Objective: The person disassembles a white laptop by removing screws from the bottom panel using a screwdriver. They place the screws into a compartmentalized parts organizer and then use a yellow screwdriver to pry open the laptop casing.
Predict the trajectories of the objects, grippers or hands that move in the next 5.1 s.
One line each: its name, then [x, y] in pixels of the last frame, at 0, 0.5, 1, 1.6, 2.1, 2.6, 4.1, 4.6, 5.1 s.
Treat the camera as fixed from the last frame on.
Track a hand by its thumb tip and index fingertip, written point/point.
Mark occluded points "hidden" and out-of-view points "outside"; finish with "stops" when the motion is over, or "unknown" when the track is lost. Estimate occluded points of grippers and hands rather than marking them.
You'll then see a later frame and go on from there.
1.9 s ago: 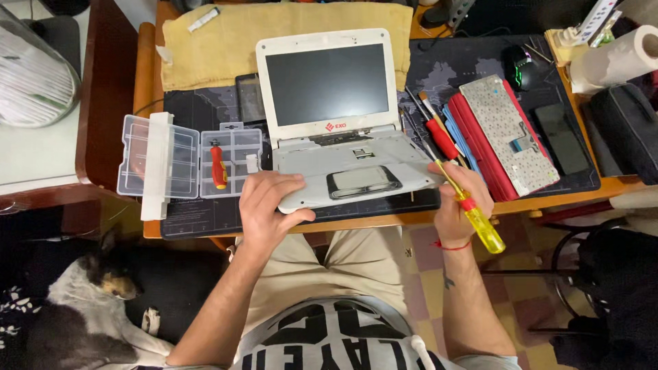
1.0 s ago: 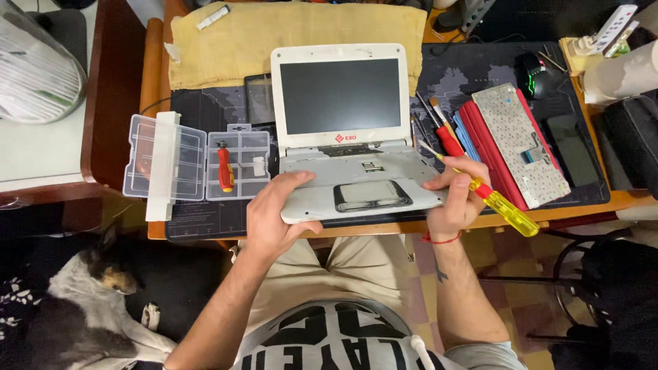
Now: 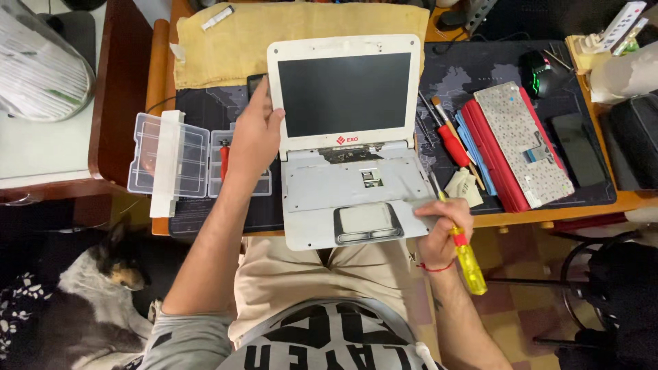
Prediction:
white laptop: [350, 150] [354, 147] [353, 135] [350, 126] [344, 126] [340, 120] [331, 118] stops
yellow screwdriver: [462, 245] [471, 237] [505, 169] [509, 148] [521, 162] [402, 221] [405, 194] [402, 197] [396, 219]
left hand: [281, 109]/[270, 77] [281, 109]/[280, 88] [281, 106]/[280, 82] [270, 110]/[261, 82] [304, 195]/[304, 165] [311, 191]/[296, 164] [309, 189]/[297, 169] [311, 188]/[296, 165] [312, 183]/[298, 172]
right hand: [449, 223]/[436, 209] [462, 214]/[444, 198] [477, 149]/[438, 170] [481, 131]/[448, 145] [485, 138]/[461, 128] [352, 186]/[347, 176] [329, 173]/[326, 180] [325, 174]/[321, 180] [333, 188]/[323, 185]

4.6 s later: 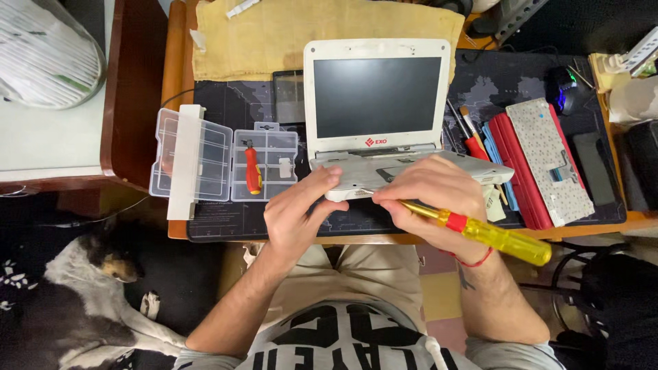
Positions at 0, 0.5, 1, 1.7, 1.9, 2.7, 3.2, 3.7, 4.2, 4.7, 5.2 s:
yellow screwdriver: [468, 226] [452, 245] [450, 245] [472, 198] [468, 213] [459, 238] [465, 236] [438, 268] [415, 280] [463, 237] [445, 265]
left hand: [350, 200]/[338, 178] [353, 196]/[342, 185] [344, 196]/[331, 187] [345, 195]/[327, 188] [346, 194]/[326, 187] [352, 189]/[344, 152] [343, 184]/[349, 154] [347, 184]/[356, 158] [358, 192]/[359, 163] [368, 207]/[363, 170] [366, 207]/[362, 171]
right hand: [381, 194]/[376, 200] [381, 206]/[373, 203] [381, 210]/[373, 205] [379, 188]/[377, 192] [381, 193]/[377, 198] [378, 200]/[374, 204] [385, 206]/[378, 210] [376, 216]/[371, 215] [369, 216]/[364, 209] [389, 204]/[378, 207] [380, 217]/[370, 216]

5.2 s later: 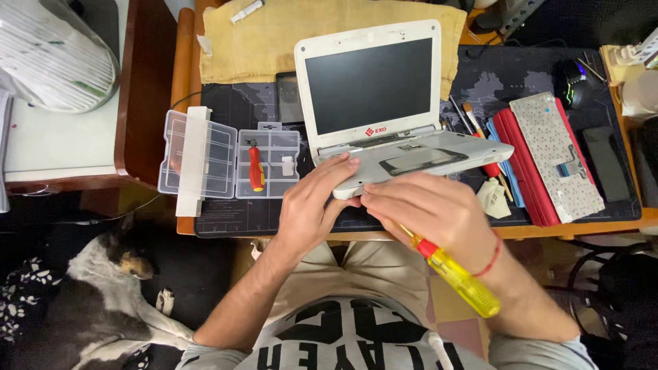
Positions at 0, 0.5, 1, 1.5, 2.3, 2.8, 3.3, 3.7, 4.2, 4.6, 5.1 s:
white laptop: [379, 120] [385, 119] [385, 128] [390, 132] [402, 136] [400, 135] [397, 137] [399, 134] [396, 139] [377, 153] [380, 153]
yellow screwdriver: [435, 256] [434, 267] [510, 253] [498, 231] [475, 250] [476, 250] [481, 251] [545, 244] [463, 151] [462, 148] [460, 144]
left hand: [363, 201]/[358, 166] [366, 202]/[359, 169] [345, 207]/[343, 177] [343, 211]/[341, 183] [334, 207]/[327, 179] [331, 204]/[320, 177] [340, 205]/[320, 174] [346, 204]/[322, 176] [340, 228]/[329, 213] [338, 252]/[328, 228] [341, 243]/[332, 217]
right hand: [372, 210]/[362, 208] [386, 223]/[385, 217] [505, 202]/[504, 188] [477, 183]/[500, 177] [466, 204]/[487, 202] [469, 204]/[486, 200] [471, 205]/[489, 201] [509, 192]/[499, 190] [468, 175]/[487, 207] [465, 169]/[481, 195] [486, 177]/[485, 187]

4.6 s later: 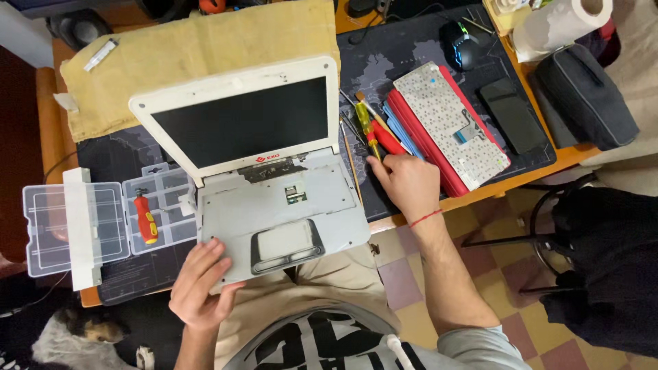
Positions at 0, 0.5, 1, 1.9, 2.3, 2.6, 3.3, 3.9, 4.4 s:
white laptop: [262, 171] [263, 171] [264, 166] [266, 157] stops
yellow screwdriver: [370, 135] [357, 135] stops
short red and yellow screwdriver: [146, 218] [146, 218] [146, 218] [146, 218] [146, 208] [184, 216] [221, 220] [226, 220] [234, 218]
left hand: [245, 283]/[228, 262] [243, 275]/[226, 250] [253, 263]/[239, 248] [158, 240]/[133, 232] [145, 228]/[135, 216] [186, 244]/[178, 243] [151, 210]/[149, 207] [165, 224]/[167, 223] [173, 223]/[175, 224]
right hand: [369, 158]/[392, 180] [377, 166]/[381, 176] [345, 234]/[343, 222] [266, 242]/[263, 238] [182, 237]/[178, 237] [184, 235]/[179, 226] [207, 227]/[196, 218] [209, 228]/[203, 218] [219, 223]/[212, 216]

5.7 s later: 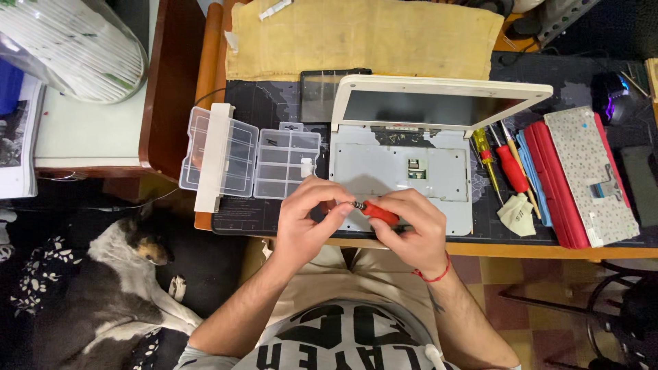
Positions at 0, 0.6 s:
short red and yellow screwdriver: [380, 214] [405, 218]
left hand: [351, 203]/[352, 199] [362, 209]/[367, 205]
right hand: [370, 215]/[371, 202] [392, 217]/[392, 204]

